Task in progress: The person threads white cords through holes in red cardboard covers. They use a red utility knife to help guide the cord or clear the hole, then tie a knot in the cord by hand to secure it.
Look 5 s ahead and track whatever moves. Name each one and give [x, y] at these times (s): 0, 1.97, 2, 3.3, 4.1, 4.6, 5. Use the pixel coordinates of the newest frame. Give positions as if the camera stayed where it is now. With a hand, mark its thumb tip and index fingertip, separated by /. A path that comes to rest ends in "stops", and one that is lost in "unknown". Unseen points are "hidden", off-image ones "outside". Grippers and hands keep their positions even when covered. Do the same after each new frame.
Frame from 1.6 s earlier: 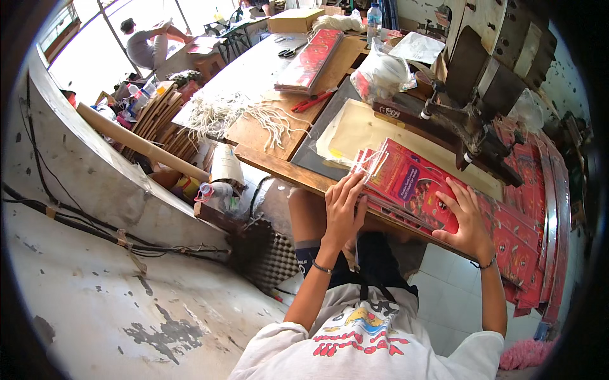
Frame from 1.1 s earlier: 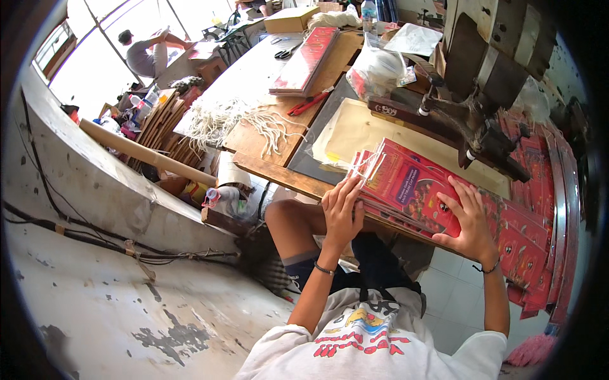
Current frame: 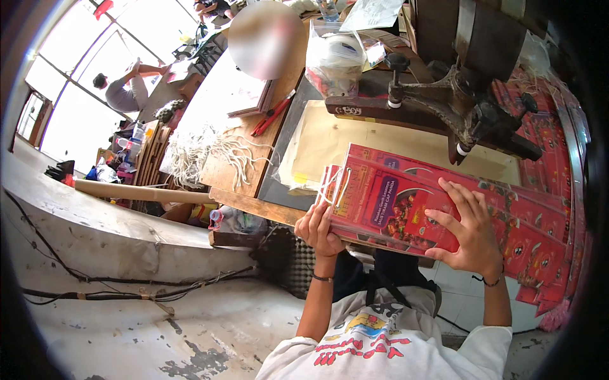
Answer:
stack of red cardboard covers: [441, 211] [403, 209] stops
bunch of white cord loops: [333, 186] [292, 178] [292, 179] [292, 185] stops
left hand: [331, 231]/[330, 205] [283, 172]/[285, 166] [283, 172]/[285, 165] [289, 179]/[288, 178] [286, 185]/[285, 191] [284, 184]/[284, 195] [275, 178]/[280, 198]
right hand: [428, 255]/[431, 212] [300, 177]/[304, 175] [300, 176]/[304, 174] [295, 181]/[299, 175] [292, 190]/[297, 185] [293, 189]/[296, 187] [293, 190]/[295, 181]

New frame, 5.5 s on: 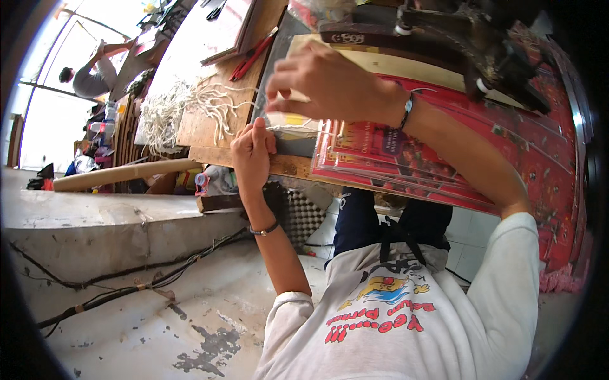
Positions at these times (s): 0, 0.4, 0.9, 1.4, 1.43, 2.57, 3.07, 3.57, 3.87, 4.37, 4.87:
stack of red cardboard covers: [423, 154] [423, 154] [450, 160] [456, 158] [457, 158] [458, 141] stops
bunch of white cord loops: [288, 130] [299, 127] [295, 138] [310, 128] [310, 128] hidden hidden hidden hidden hidden hidden
left hand: [258, 118]/[270, 145] [257, 120]/[265, 143] [272, 122]/[268, 117] [296, 125]/[293, 107] [296, 125]/[293, 107] unknown
right hand: [269, 111]/[277, 93] [414, 161]/[404, 134] [526, 231]/[544, 168] [535, 229]/[544, 168] [537, 227]/[545, 171] unknown

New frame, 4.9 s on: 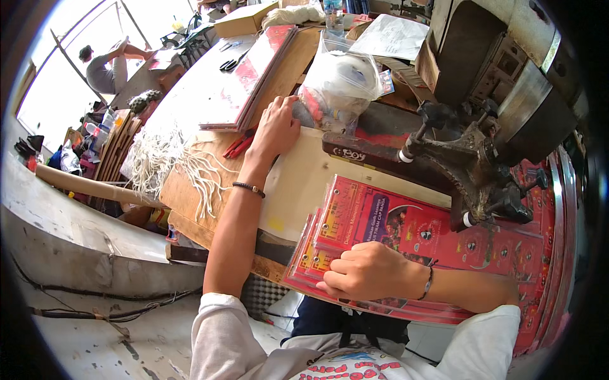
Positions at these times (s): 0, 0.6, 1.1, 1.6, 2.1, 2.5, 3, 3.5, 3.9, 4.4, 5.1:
red utility knife: [242, 143] [236, 146] [234, 143] [267, 128] [270, 179] [290, 187] [325, 188] [339, 200] [342, 210] [343, 210] [344, 198]
left hand: [295, 120]/[294, 98] [275, 122]/[269, 111] [270, 118]/[265, 120] [286, 125]/[272, 133] [300, 185]/[290, 187] [321, 163]/[315, 171] [335, 157]/[325, 151] [311, 143]/[299, 161] [331, 161]/[315, 187] [329, 164]/[316, 188] [328, 156]/[314, 183]
right hand: [323, 284]/[348, 280] [323, 284]/[348, 280] [326, 286]/[346, 281] [329, 285]/[344, 281] [329, 287]/[347, 284] [338, 239]/[346, 218] [335, 240]/[343, 185] [338, 254]/[336, 221] [340, 293]/[338, 231] [344, 291]/[342, 233] [352, 269]/[348, 215]

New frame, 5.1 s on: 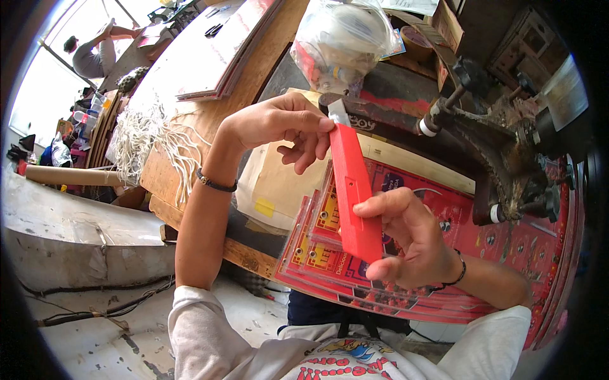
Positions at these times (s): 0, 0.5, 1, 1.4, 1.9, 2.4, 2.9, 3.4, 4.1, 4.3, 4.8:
red utility knife: [353, 183] [354, 192] [357, 191] [354, 181] [354, 197] [358, 189] [356, 184] [363, 187] [359, 188] [355, 172] [358, 188]
left hand: [331, 124]/[313, 157] [329, 122]/[299, 163] [335, 116]/[313, 158] [328, 111]/[314, 157] [328, 126]/[313, 172] [330, 118]/[316, 166] [327, 110]/[313, 155] [331, 114]/[314, 160] [328, 113]/[311, 160] [326, 108]/[313, 150] [327, 116]/[312, 161]
right hand: [360, 277]/[357, 204] [366, 297]/[359, 220] [374, 299]/[364, 216] [376, 284]/[361, 204] [383, 309]/[364, 223] [390, 294]/[367, 211] [389, 286]/[366, 205] [404, 290]/[376, 210] [390, 290]/[368, 206] [384, 274]/[363, 194] [392, 290]/[370, 206]

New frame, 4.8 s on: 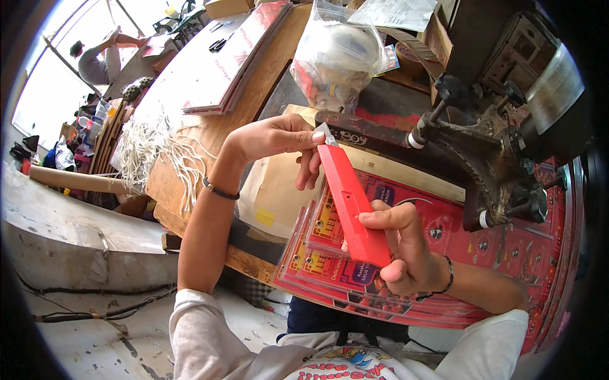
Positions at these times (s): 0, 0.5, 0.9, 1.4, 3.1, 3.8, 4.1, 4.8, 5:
red utility knife: [350, 198] [348, 195] [344, 187] [344, 192] [335, 195] [269, 117] [275, 109] [207, 119] [208, 119]
left hand: [322, 132]/[308, 174] [321, 127]/[306, 169] [319, 128]/[304, 168] [321, 128]/[304, 168] [315, 129]/[303, 162] [274, 71]/[283, 79] [301, 104]/[297, 107] [305, 110]/[296, 111] [306, 108]/[296, 109]
right hand: [382, 290]/[361, 215] [371, 276]/[357, 208] [374, 275]/[358, 206] [374, 276]/[359, 207] [341, 285]/[340, 221] [327, 261]/[332, 213] [329, 260]/[327, 223] [327, 261]/[322, 232] [330, 261]/[324, 233]

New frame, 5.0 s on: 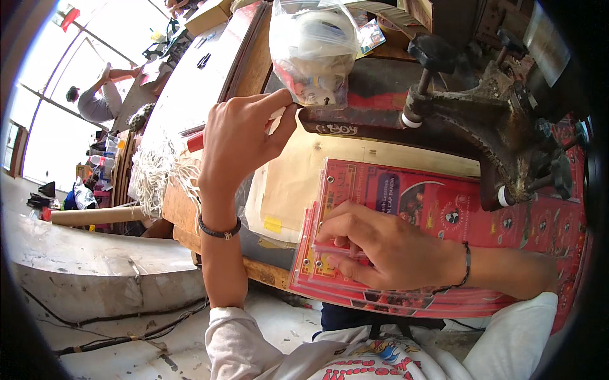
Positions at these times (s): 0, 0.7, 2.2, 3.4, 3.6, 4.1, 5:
red utility knife: [195, 142] [196, 142] [200, 146] [262, 120] stops
right hand: [336, 264]/[326, 236] [335, 263]/[323, 235] [335, 263]/[326, 235] [338, 264]/[329, 241] [337, 264]/[322, 238] [348, 297]/[346, 292] [348, 298]/[352, 295]

